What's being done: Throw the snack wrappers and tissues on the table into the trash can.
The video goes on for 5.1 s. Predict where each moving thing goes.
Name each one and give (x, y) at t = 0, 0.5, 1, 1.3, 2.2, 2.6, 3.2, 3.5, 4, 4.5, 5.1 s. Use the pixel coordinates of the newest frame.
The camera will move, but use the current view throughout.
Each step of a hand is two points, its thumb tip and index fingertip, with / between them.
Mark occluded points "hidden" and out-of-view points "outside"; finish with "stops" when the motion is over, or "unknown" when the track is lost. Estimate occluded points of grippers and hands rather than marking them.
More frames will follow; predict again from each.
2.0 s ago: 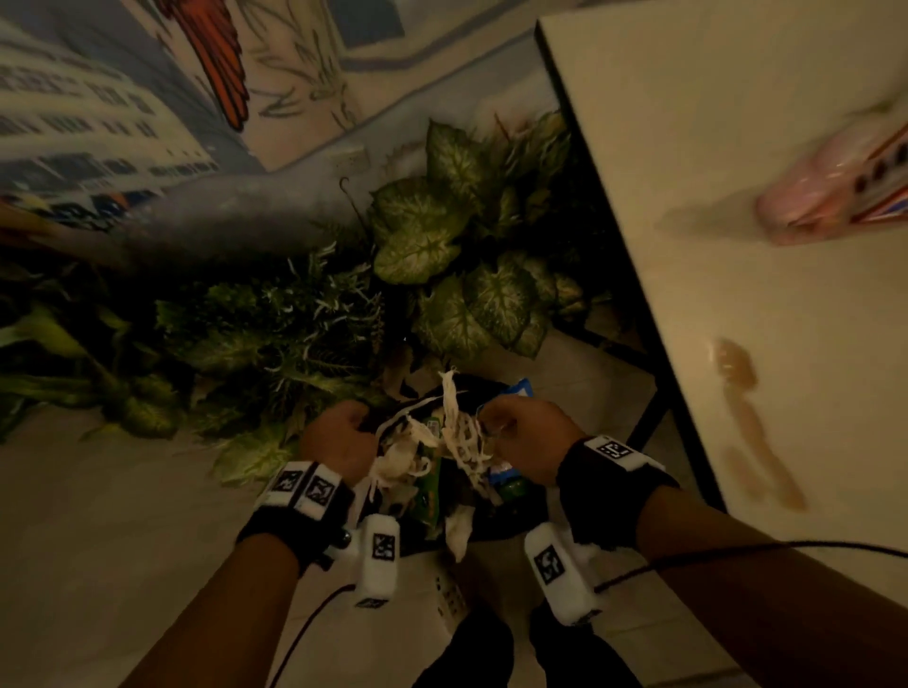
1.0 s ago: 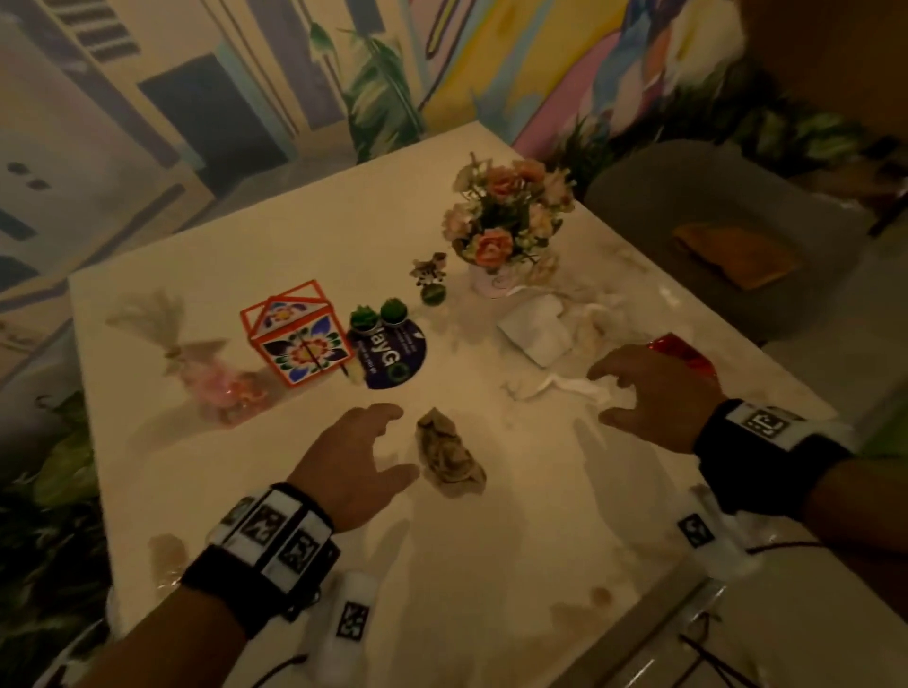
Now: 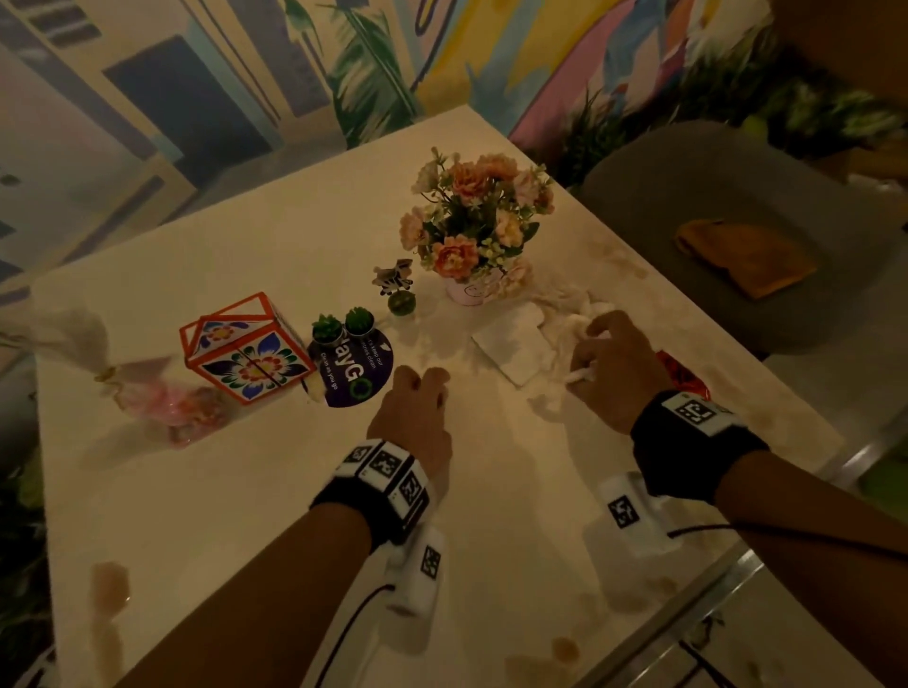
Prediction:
flat white napkin: (514, 342) (532, 320) (527, 327) (511, 355) (39, 505) outside outside outside hidden hidden hidden
twisted white tissue strip: (570, 379) (554, 372) (567, 375) (564, 386) (313, 454) outside outside outside hidden hidden hidden
left hand: (438, 432)/(445, 377) (521, 357)/(517, 345) (514, 344)/(490, 326) (484, 363)/(476, 359) (23, 542)/(4, 564) outside outside outside outside outside outside
right hand: (570, 384)/(573, 380) (574, 359)/(556, 364) (582, 366)/(569, 361) (567, 373)/(561, 366) (324, 443)/(306, 442) outside outside (95, 686)/outside (101, 669)/(109, 661) outside/(53, 671) (16, 678)/(31, 643)

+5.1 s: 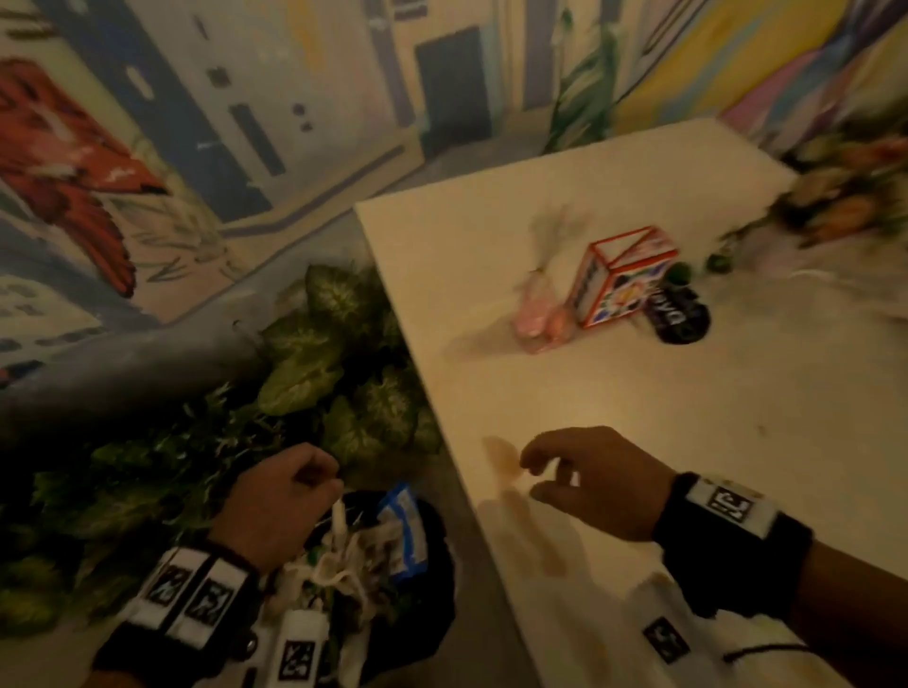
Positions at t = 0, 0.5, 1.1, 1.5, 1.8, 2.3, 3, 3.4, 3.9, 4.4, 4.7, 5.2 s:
crumpled white tissue: (858, 291) (858, 291) (858, 291) (858, 291) (875, 326) (855, 351) (722, 362) (755, 442) (735, 420) (710, 392) (680, 389) (659, 387)
crushed red can: outside outside outside outside outside outside outside (885, 359) (872, 353) (757, 334) (695, 329) (685, 318)
left hand: (333, 487)/(333, 479) (758, 384)/(765, 377) (907, 336)/(899, 288) outside outside (881, 347)/(872, 341) (761, 350)/(755, 344) (779, 437)/(777, 426) (788, 430)/(776, 415) (766, 398)/(736, 390) (709, 404)/(699, 393) (684, 403)/(702, 385)
right hand: (524, 493)/(513, 471) outside outside outside outside outside outside (897, 363)/(882, 325) (886, 360)/(870, 322) (784, 337)/(765, 302) (718, 331)/(703, 299) (708, 319)/(707, 304)

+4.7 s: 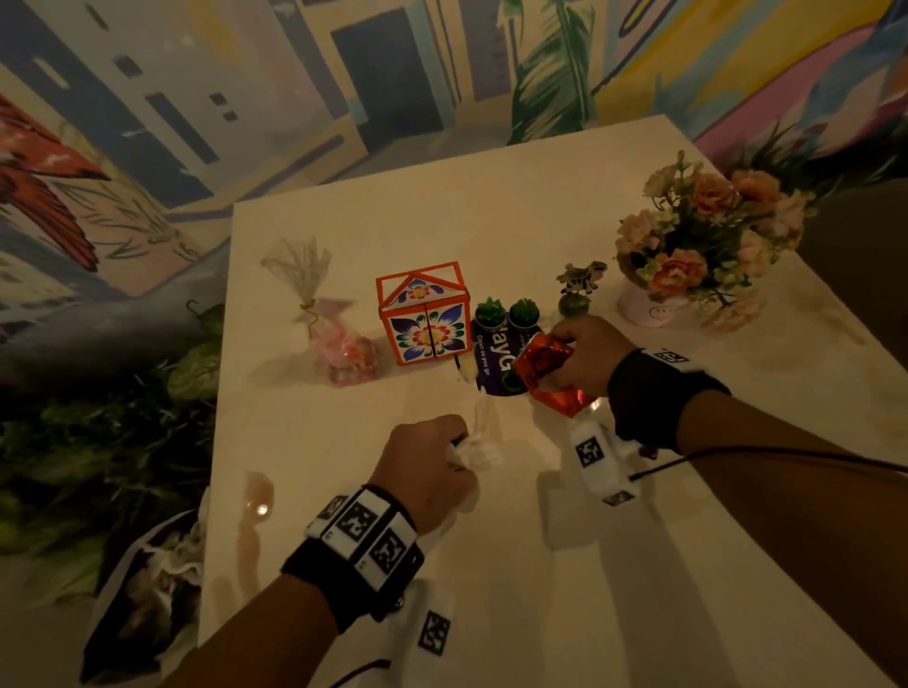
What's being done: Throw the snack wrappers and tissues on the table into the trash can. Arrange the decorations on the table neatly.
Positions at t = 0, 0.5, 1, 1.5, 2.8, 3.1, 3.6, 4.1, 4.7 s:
crumpled white tissue: (480, 448) (447, 442) (471, 409) (310, 408) (131, 566) (146, 568) hidden hidden hidden
crushed red can: (552, 374) (550, 359) (640, 435) (624, 466) (232, 555) (239, 599) stops
left hand: (466, 478)/(458, 463) (443, 471)/(441, 459) (472, 429)/(471, 411) (323, 426)/(313, 425) (116, 582)/(124, 562) (142, 582)/(145, 554) (107, 590)/(114, 574) unknown
right hand: (535, 387)/(545, 346) (534, 371)/(550, 352) (624, 452)/(633, 436) (594, 484)/(615, 472) (155, 565)/(156, 584) (155, 569)/(176, 548) (57, 615)/(83, 591) unknown

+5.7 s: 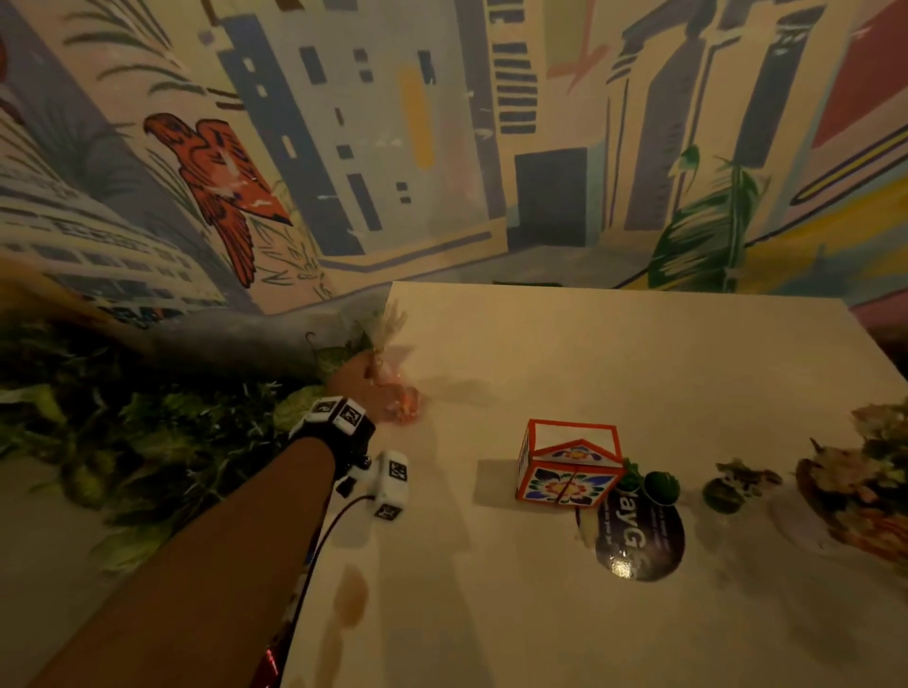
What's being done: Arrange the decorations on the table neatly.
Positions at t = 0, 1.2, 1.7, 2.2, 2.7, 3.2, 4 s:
red-edged floral box: (569, 465) (569, 465) (569, 463) (568, 462) (568, 460) (488, 399) (482, 390)

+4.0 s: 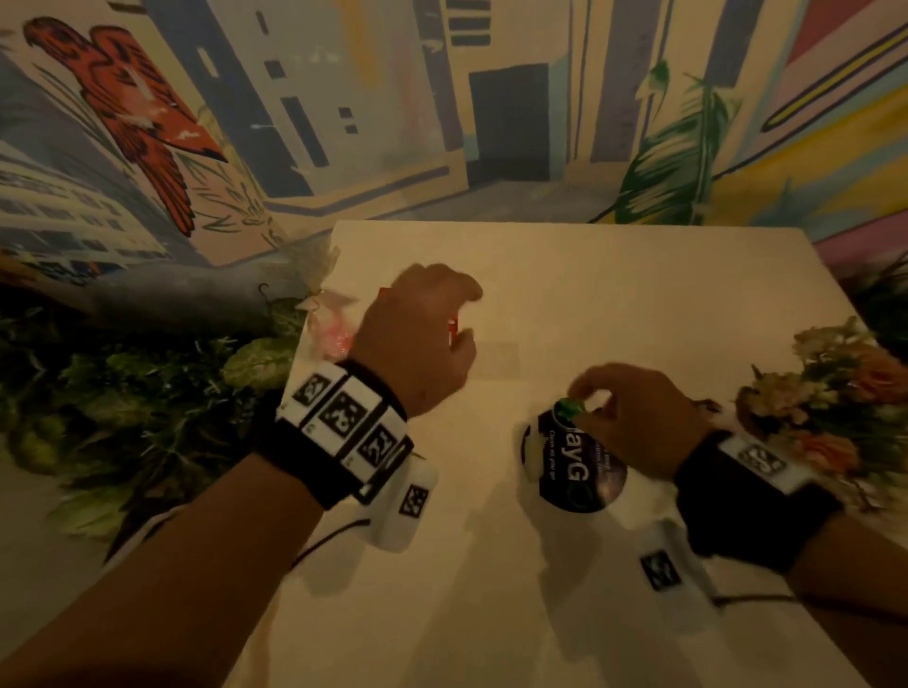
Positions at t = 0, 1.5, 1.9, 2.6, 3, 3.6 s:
mini green succulent: (567, 411) (501, 353) (497, 354) stops
mini green succulent: hidden (553, 374) (522, 359) stops
small zebra figurine: (707, 409) (707, 409) (707, 409) (707, 409) (684, 418) (607, 357)
left hand: (463, 331)/(473, 293) (496, 362)/(500, 339) (497, 357)/(503, 340) (614, 372)/(615, 334) (682, 448)/(657, 394) (615, 375)/(599, 358)
right hand: (572, 410)/(568, 391) (553, 383)/(547, 365) (521, 355)/(522, 355) (642, 537)/(629, 511) (814, 553)/(837, 522) (712, 594)/(719, 586)

